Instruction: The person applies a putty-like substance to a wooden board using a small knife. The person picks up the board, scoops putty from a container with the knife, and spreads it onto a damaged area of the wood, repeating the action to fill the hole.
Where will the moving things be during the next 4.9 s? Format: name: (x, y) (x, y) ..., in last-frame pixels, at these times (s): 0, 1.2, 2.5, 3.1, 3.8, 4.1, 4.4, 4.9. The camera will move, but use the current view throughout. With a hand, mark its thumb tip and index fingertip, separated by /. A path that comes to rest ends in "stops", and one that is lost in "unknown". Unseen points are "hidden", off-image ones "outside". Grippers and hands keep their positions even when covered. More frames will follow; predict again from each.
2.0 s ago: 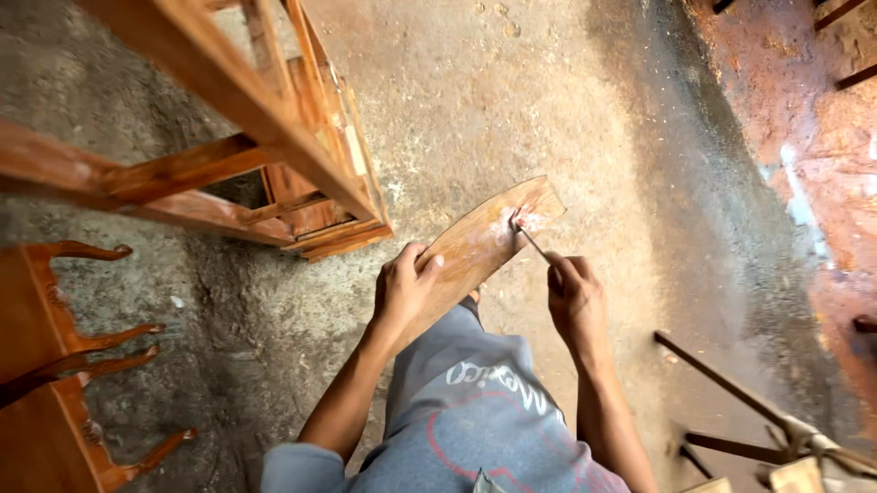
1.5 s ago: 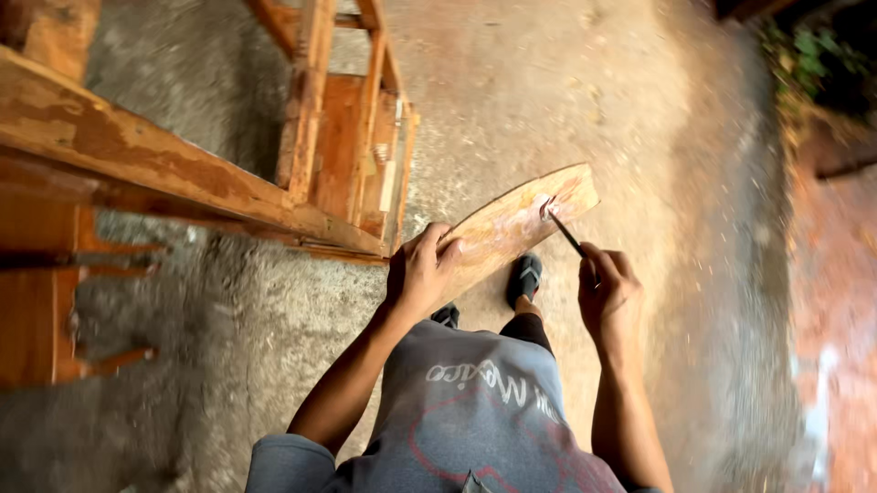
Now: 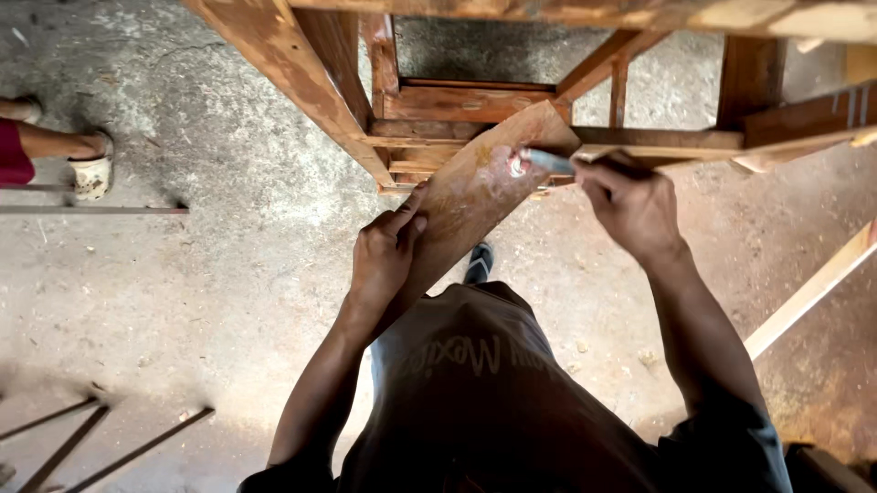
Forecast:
small knife: (571, 167) (554, 198) (544, 195) (552, 179) (553, 177) (542, 194) (555, 190) (561, 182)
right hand: (587, 178)/(580, 165) (583, 198)/(568, 194) (578, 199)/(545, 190) (581, 183)/(557, 173) (578, 178)/(561, 175) (569, 193)/(556, 195) (589, 188)/(573, 192) (593, 191)/(570, 177)

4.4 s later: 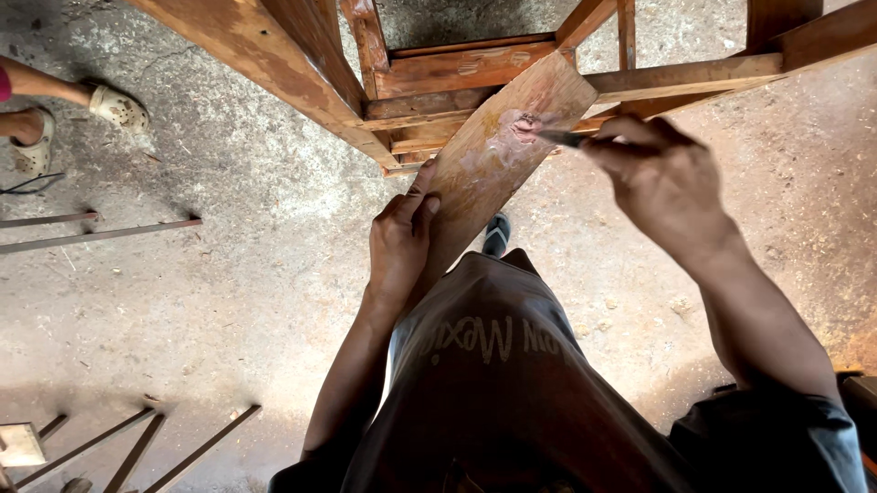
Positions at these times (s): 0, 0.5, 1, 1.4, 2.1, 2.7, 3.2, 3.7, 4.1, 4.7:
small knife: (578, 141) (584, 132) (579, 132) (584, 141) (564, 183) (561, 184) (559, 165) (565, 133) (569, 150) (571, 141)
right hand: (618, 134)/(599, 141) (623, 136)/(594, 124) (610, 130)/(582, 130) (621, 149)/(599, 149) (571, 189)/(567, 179) (566, 183)/(561, 175) (572, 175)/(564, 161) (583, 136)/(563, 130) (610, 150)/(580, 147) (600, 133)/(569, 129)

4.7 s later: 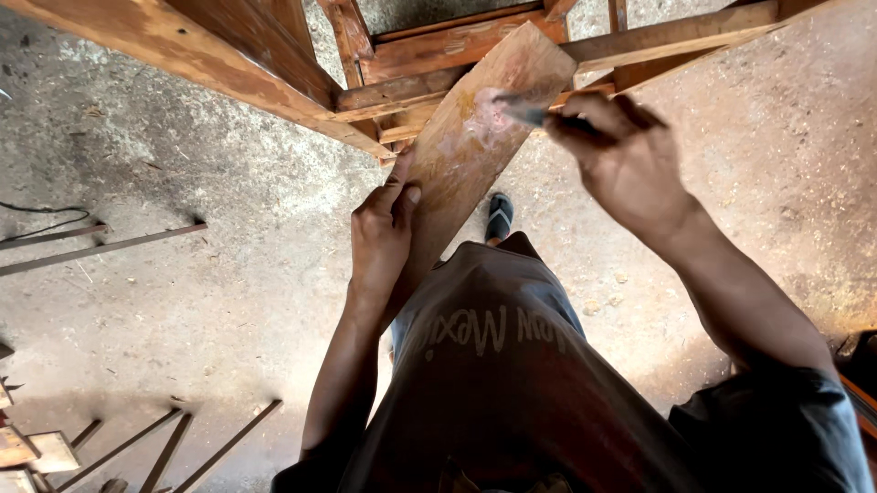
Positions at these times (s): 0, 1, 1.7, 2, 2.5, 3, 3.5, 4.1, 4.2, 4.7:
small knife: (545, 119) (552, 132) (555, 133) (554, 110) (545, 112) (540, 117) (539, 127) (585, 106) (584, 120) (540, 161)
right hand: (574, 108)/(542, 106) (590, 118)/(556, 130) (593, 126)/(566, 135) (598, 113)/(565, 116) (569, 101)/(552, 106) (572, 110)/(542, 107) (593, 124)/(541, 123) (615, 108)/(586, 97) (608, 117)/(577, 103) (552, 165)/(543, 148)

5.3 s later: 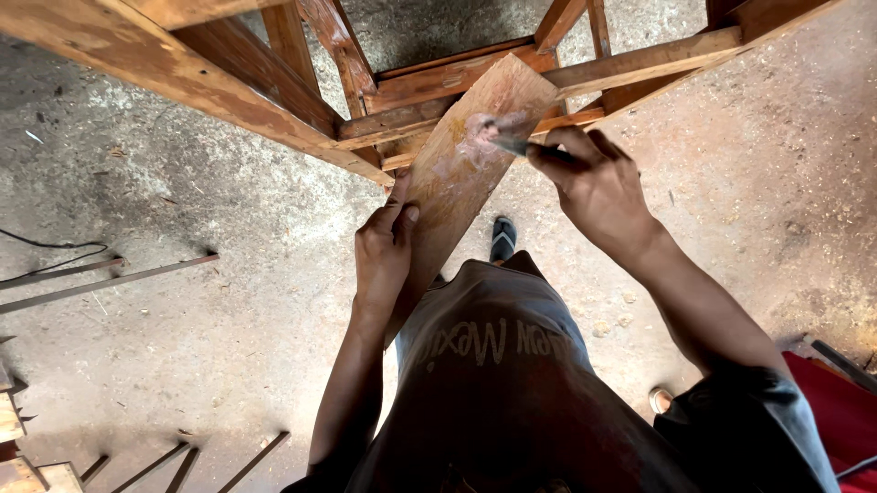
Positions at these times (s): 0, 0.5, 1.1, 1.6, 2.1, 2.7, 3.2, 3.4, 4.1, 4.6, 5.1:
small knife: (529, 151) (542, 151) (529, 168) (530, 151) (540, 147) (545, 144) (546, 146) (541, 153) (533, 149) (532, 153) (550, 194)
right hand: (565, 150)/(532, 143) (553, 144)/(541, 138) (542, 168)/(529, 161) (558, 158)/(534, 154) (578, 150)/(549, 153) (570, 143)/(552, 135) (558, 145)/(551, 138) (560, 148)/(547, 141) (563, 159)/(531, 147) (529, 176)/(530, 158) (550, 211)/(548, 193)

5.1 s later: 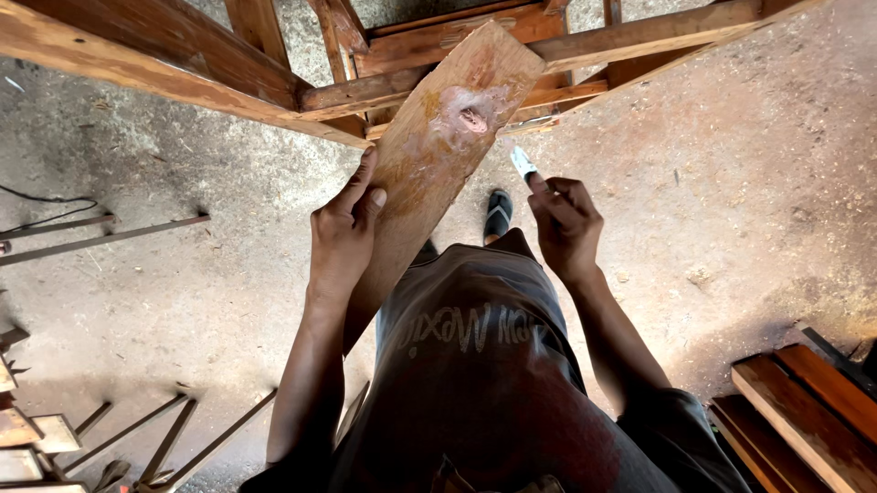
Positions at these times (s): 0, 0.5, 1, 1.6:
small knife: (532, 177) (523, 154) (533, 130) (519, 133)
right hand: (532, 194)/(529, 175) (521, 171)/(518, 159) (531, 145)/(528, 139) (519, 134)/(514, 152)

